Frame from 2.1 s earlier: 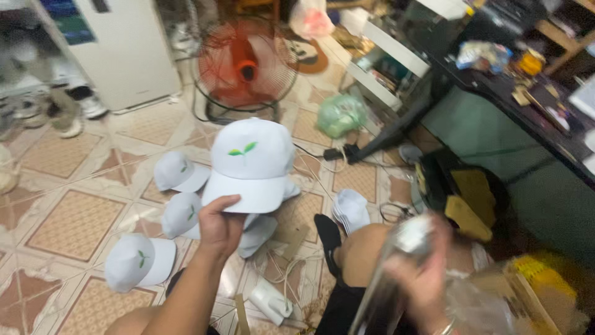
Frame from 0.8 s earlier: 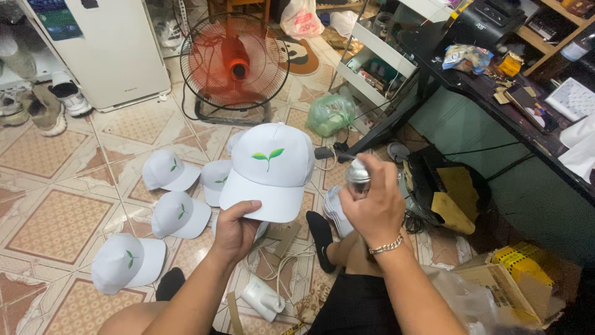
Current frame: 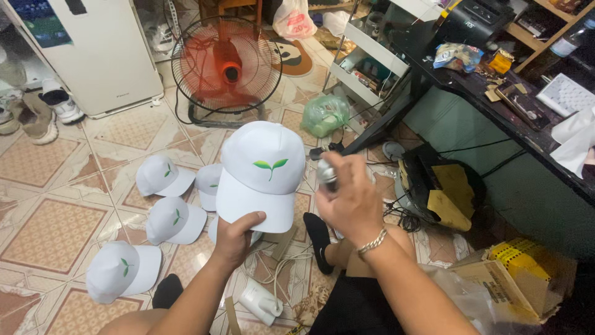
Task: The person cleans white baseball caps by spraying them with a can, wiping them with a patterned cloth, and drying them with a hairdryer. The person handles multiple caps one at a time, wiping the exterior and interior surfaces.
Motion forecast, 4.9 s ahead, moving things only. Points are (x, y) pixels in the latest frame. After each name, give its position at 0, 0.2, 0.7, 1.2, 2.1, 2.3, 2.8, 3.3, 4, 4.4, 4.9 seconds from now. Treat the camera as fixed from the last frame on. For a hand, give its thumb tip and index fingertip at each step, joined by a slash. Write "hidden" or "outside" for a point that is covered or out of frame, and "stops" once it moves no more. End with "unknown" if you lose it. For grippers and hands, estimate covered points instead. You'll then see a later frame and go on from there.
white cap with green sprout logo: (261, 175) (261, 174) (255, 172) (240, 164) (225, 195) (238, 199) (293, 219) (306, 213) (305, 202) (298, 206) (259, 209)
silver spray can: (329, 179) (332, 164) (284, 181) (317, 225) (285, 269) (288, 263) (288, 263) (288, 263) (288, 263) (288, 263) (296, 268)
bundle of watermelon plush and yellow and green cloths: hidden hidden hidden hidden hidden (183, 202) (237, 225) (259, 220) (267, 224) (196, 256) (174, 244)
left hand: (259, 216)/(258, 190) (264, 216)/(261, 197) (266, 217)/(263, 196) (251, 201)/(244, 187) (223, 202)/(226, 199) (247, 202)/(252, 204) (304, 273)/(296, 220) (296, 264)/(309, 220) (271, 266)/(263, 237) (202, 273)/(182, 245) (248, 244)/(253, 254)
right hand: (326, 184)/(330, 152) (320, 178)/(328, 142) (284, 187)/(277, 149) (304, 214)/(328, 186) (281, 273)/(290, 238) (271, 250)/(272, 221) (320, 205)/(320, 206) (333, 199)/(332, 199) (325, 201)/(330, 202) (328, 213)/(328, 209) (269, 273)/(278, 247)

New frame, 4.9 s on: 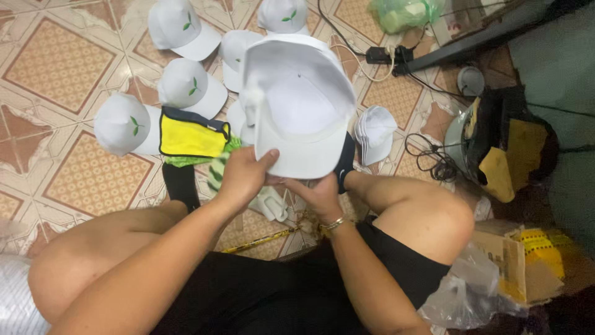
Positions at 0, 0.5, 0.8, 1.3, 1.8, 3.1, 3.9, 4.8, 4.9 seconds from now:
white cap with green sprout logo: (297, 107) (217, 45) (216, 38) (345, 71) (344, 103) (304, 71) hidden outside outside
silver spray can: (318, 182) (318, 181) (331, 160) (355, 212) (374, 167) (371, 140) (302, 161) stops
brown cardboard strip: (304, 143) (304, 143) (304, 143) (304, 143) (304, 143) (304, 143) (304, 143) (300, 98) (307, 76)
left hand: (277, 149)/(279, 161) (201, 84)/(208, 79) (210, 95)/(210, 86) (283, 119)/(284, 110) (295, 130)/(296, 122) (259, 99)/(253, 97) (40, 14)/(59, 7) (123, 10)/(117, 9) (138, 7)/(127, 4)
right hand: (289, 181)/(305, 156) (308, 183)/(329, 169) (354, 153)/(372, 143) (329, 208)/(375, 154) (357, 145)/(386, 108) (351, 119)/(391, 93) (298, 174)/(307, 161) (296, 107)/(303, 99) (301, 84)/(304, 74)

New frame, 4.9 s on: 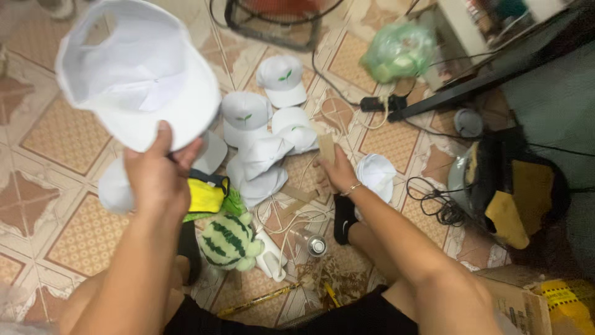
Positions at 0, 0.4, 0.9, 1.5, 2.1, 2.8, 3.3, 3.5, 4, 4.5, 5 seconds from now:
white cap with green sprout logo: (139, 74) (265, 205) (332, 286) (307, 321) outside outside outside outside outside outside outside
brown cardboard strip: (326, 152) (526, 264) outside hidden hidden outside outside outside outside outside outside
left hand: (164, 125)/(154, 116) (247, 308)/(243, 265) outside/(264, 314) (320, 298)/(297, 272) outside outside outside outside outside outside outside
right hand: (320, 161)/(324, 150) (509, 244)/(504, 234) outside outside outside outside outside outside outside outside outside

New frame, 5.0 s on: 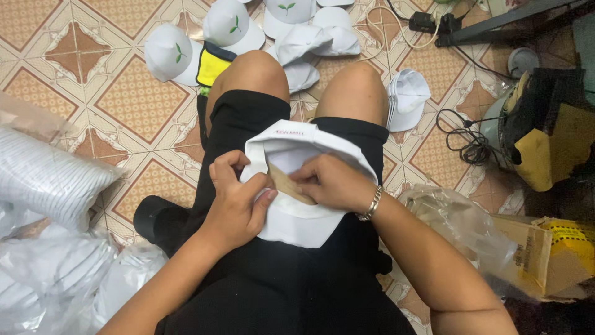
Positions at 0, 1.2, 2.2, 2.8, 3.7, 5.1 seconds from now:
white cap with green sprout logo: (307, 181) (304, 152) (293, 159) (321, 146) (299, 145) (296, 162)
brown cardboard strip: (289, 186) (293, 164) (306, 171) (303, 165) (297, 155) hidden
left hand: (274, 195)/(269, 184) (276, 168)/(226, 133) (299, 180)/(279, 181) (275, 196)/(242, 193) (262, 140)/(238, 98) (314, 127)/(317, 110)
right hand: (299, 194)/(286, 182) (299, 188)/(295, 170) (317, 184)/(326, 177) (336, 178)/(350, 168) (340, 138)/(362, 115) (334, 151)/(355, 134)

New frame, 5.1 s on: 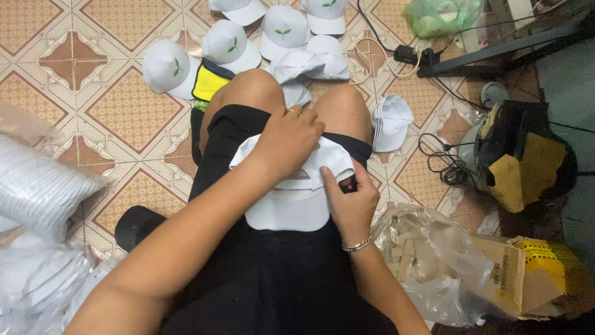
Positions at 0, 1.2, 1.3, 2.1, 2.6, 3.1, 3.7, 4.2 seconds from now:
white cap with green sprout logo: (292, 181) (295, 256) (292, 262) (295, 262) (299, 250) (306, 185) (287, 171) (357, 78)
left hand: (310, 149)/(313, 133) (261, 225)/(265, 234) (257, 208)/(257, 221) (228, 184)/(242, 194) (219, 216)/(272, 208) (230, 160)/(285, 155) (246, 133)/(286, 137) (235, 7)/(242, 14)
right hand: (328, 172)/(348, 157) (360, 213)/(337, 189) (355, 216)/(333, 193) (380, 204)/(349, 202) (377, 231)/(326, 206) (376, 166)/(331, 150) (355, 190)/(324, 165) (373, 82)/(374, 76)

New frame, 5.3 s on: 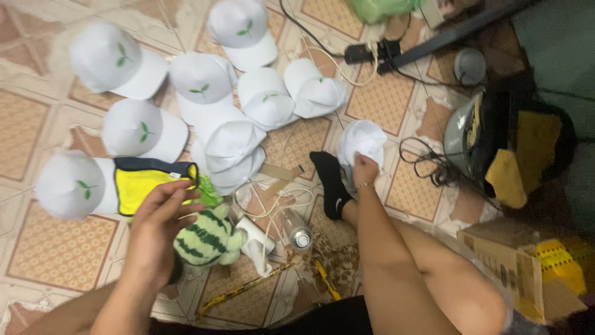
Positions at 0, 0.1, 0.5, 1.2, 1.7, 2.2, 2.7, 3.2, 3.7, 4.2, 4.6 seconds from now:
bundle of watermelon plush and yellow and green cloths: (181, 209) (181, 209) (181, 209) (181, 209) (181, 209) (181, 209) (181, 209) (181, 209) (181, 209) (181, 209) (193, 225)
white cap with green sprout logo: (363, 147) (364, 147) (391, 176) outside outside outside outside outside (228, 315) (142, 302) outside
left hand: (178, 191)/(188, 184) (179, 199)/(190, 190) (221, 233)/(220, 214) outside outside outside (222, 304)/(204, 268) (232, 274)/(216, 254) (169, 235)/(173, 219) (189, 258)/(197, 241) outside
right hand: (358, 150)/(359, 154) (378, 152)/(377, 152) (429, 156)/(415, 150) (342, 327)/(313, 297) (323, 278)/(261, 249) outside (265, 278)/(264, 255) (296, 288)/(293, 264) (315, 252)/(312, 235) (237, 279)/(234, 251) (188, 296)/(186, 241)

